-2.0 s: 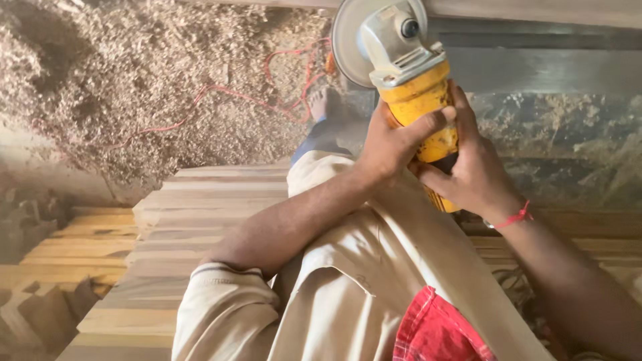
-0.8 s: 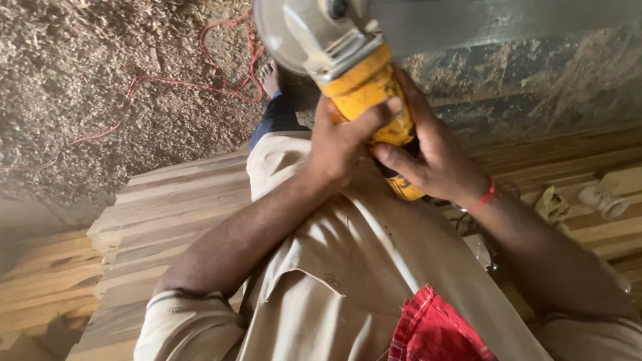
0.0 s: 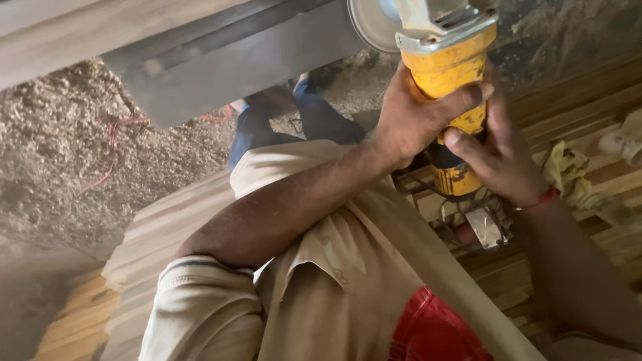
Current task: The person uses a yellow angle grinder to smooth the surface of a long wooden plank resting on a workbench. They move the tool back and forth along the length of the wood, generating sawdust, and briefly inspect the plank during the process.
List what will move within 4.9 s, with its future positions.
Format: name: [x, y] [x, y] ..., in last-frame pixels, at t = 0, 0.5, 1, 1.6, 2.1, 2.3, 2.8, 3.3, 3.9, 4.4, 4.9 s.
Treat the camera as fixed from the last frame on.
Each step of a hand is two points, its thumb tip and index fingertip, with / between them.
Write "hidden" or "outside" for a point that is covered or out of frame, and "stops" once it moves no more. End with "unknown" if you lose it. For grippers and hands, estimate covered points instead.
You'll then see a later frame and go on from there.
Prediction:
yellow angle grinder: [447, 72] [578, 50] outside [589, 42] [335, 100] [220, 115] [70, 147] [307, 94] [619, 26] outside [416, 93]
left hand: [479, 95]/[460, 62] [616, 74]/[593, 49] outside [633, 64]/[612, 42] [372, 110]/[361, 78] [252, 124]/[244, 93] [89, 152]/[95, 126] [338, 111]/[331, 81] outside/[623, 23] outside [452, 111]/[443, 78]
right hand: [448, 136]/[478, 56] [567, 107]/[588, 52] outside [584, 107]/[602, 48] [356, 164]/[356, 75] [260, 173]/[238, 89] [133, 187]/[83, 112] [331, 155]/[328, 77] [609, 88]/[632, 30] outside [431, 151]/[453, 74]

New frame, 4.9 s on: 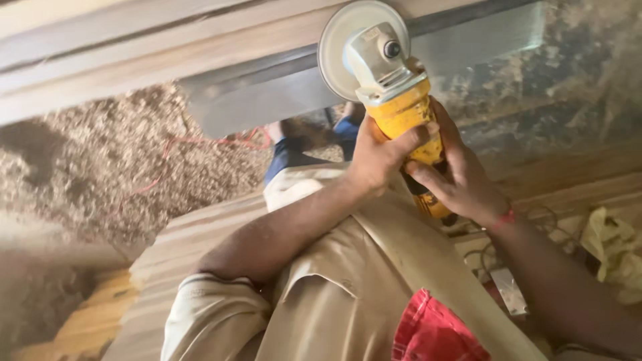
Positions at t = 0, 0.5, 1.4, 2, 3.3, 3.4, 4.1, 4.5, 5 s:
yellow angle grinder: [399, 112] [185, 140] [207, 141] [370, 132] [412, 113] [461, 116] outside [451, 74] [198, 269]
left hand: [428, 129]/[423, 102] [202, 151]/[204, 127] [224, 152]/[229, 125] [377, 153]/[374, 115] [436, 135]/[440, 113] [487, 134]/[487, 112] outside [485, 109]/[495, 58] [211, 282]/[203, 236]
right hand: [411, 164]/[431, 99] [221, 187]/[204, 119] [237, 197]/[222, 122] [363, 190]/[387, 133] [411, 182]/[441, 104] [455, 181]/[495, 102] outside [510, 201]/[542, 97] [422, 110]/[416, 16]

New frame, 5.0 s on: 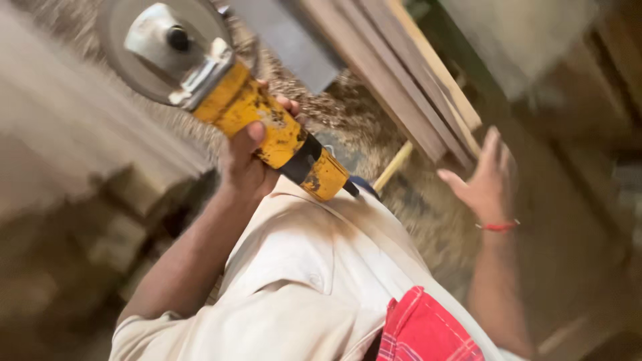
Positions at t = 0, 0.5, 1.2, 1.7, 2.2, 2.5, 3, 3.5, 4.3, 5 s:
yellow angle grinder: [239, 108] [169, 217] [171, 222] [161, 210] [168, 212] [161, 214] [171, 212] [172, 211] [192, 178] [185, 185]
long wooden plank: [386, 65] [334, 45] [281, 44] [291, 25] [310, 15] [307, 14] [305, 20] [304, 22] [346, 8] outside
left hand: [260, 131]/[265, 89] [185, 220]/[185, 192] [181, 223]/[177, 200] [169, 213]/[166, 186] [176, 214]/[170, 188] [172, 214]/[165, 189] [181, 212]/[174, 189] [178, 211]/[173, 189] [201, 181]/[195, 159] [193, 187]/[187, 163]
right hand: [433, 173]/[486, 127] [413, 168]/[421, 152] [353, 177]/[350, 173] [359, 91]/[308, 127] [380, 23]/[304, 93] [377, 20]/[299, 85] [375, 22]/[304, 84] [373, 20]/[301, 78] [416, 19]/[334, 65] [407, 13]/[327, 71]

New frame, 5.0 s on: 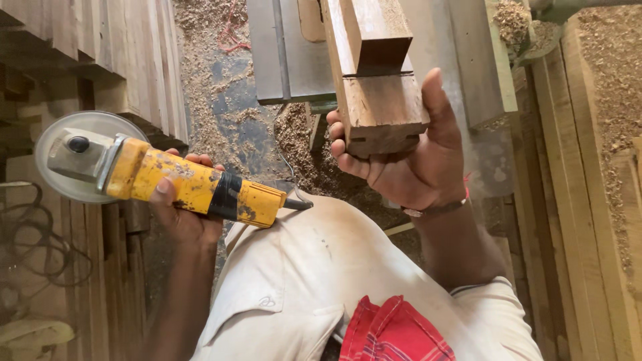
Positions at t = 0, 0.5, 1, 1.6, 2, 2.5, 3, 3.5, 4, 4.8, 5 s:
yellow angle grinder: [159, 175] [172, 171] [158, 191] [160, 187] [148, 177] [193, 138] [347, 30] [342, 15] [337, 3] [387, 66] [404, 100]
long wooden plank: [369, 38] [394, 46] [358, 49] [341, 48] [340, 70] [403, 71] [332, 48] stops
left hand: [164, 181]/[173, 153] [179, 177]/[187, 152] [163, 193]/[174, 168] [163, 191]/[173, 166] [148, 180]/[161, 156] [202, 142]/[209, 119] [352, 46]/[372, 22] [350, 13]/[360, 3] [341, 1]/outside [395, 75]/[403, 63] [412, 116]/[419, 100]
right hand: [449, 76]/[343, 109] [481, 87]/[370, 102] [442, 83]/[337, 119] [425, 85]/[325, 122] [389, 178]/[378, 166] [448, 222]/[464, 208] [359, 152]/[367, 122] [344, 128]/[369, 95] [315, 55]/outside [358, 99]/[423, 63] [374, 130]/[436, 102]

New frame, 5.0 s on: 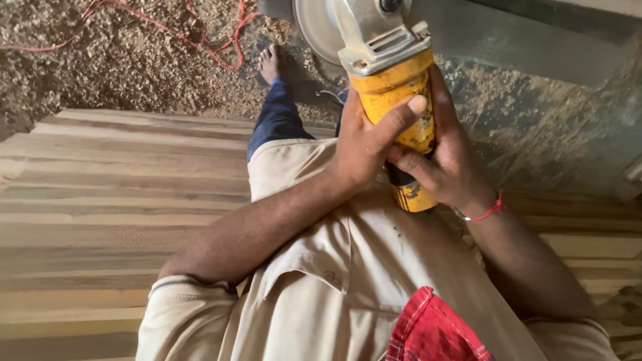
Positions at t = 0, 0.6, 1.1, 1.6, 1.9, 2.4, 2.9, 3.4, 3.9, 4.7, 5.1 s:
yellow angle grinder: [394, 92] [513, 124] [618, 147] outside outside [562, 131] [384, 86] [241, 44] [412, 96] [624, 172] outside
left hand: [416, 106]/[408, 70] [534, 140]/[519, 106] [635, 163]/[605, 130] outside outside [584, 141]/[565, 110] [406, 92]/[393, 63] [255, 51]/[265, 22] [431, 112]/[429, 89] [639, 187]/[627, 175] outside
right hand: [389, 153]/[430, 66] [505, 172]/[550, 107] [609, 183]/outside outside outside [555, 170]/[596, 113] [384, 140]/[415, 53] [263, 111]/[278, 8] [404, 151]/[434, 72] [612, 202]/outside outside

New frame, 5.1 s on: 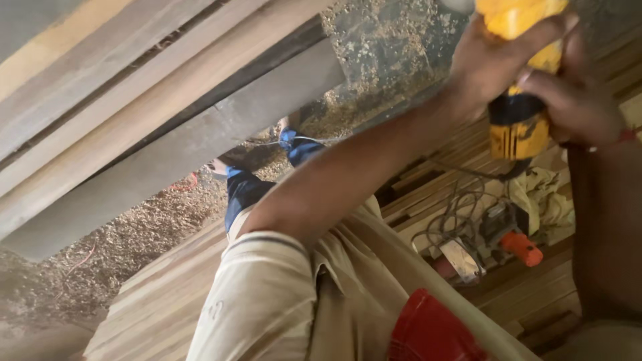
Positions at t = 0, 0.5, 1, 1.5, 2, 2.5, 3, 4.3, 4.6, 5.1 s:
yellow angle grinder: [520, 30] [460, 58] [178, 196] [16, 280] outside [95, 251] [298, 159] [373, 127] [177, 234] [29, 306]
left hand: [562, 31]/[548, 14] [488, 64]/[467, 41] [195, 201]/[192, 173] [19, 284]/[24, 253] outside [113, 257]/[115, 216] [326, 171]/[326, 136] [397, 137]/[389, 100] [193, 242]/[190, 212] [20, 321]/[28, 285]
right hand: [519, 79]/[530, 17] [462, 104]/[465, 51] [215, 234]/[188, 164] [76, 301]/outside [5, 344]/outside [116, 301]/[62, 237] [315, 211]/[302, 137] [388, 169]/[386, 101] [219, 263]/[182, 206] [83, 319]/[14, 279]

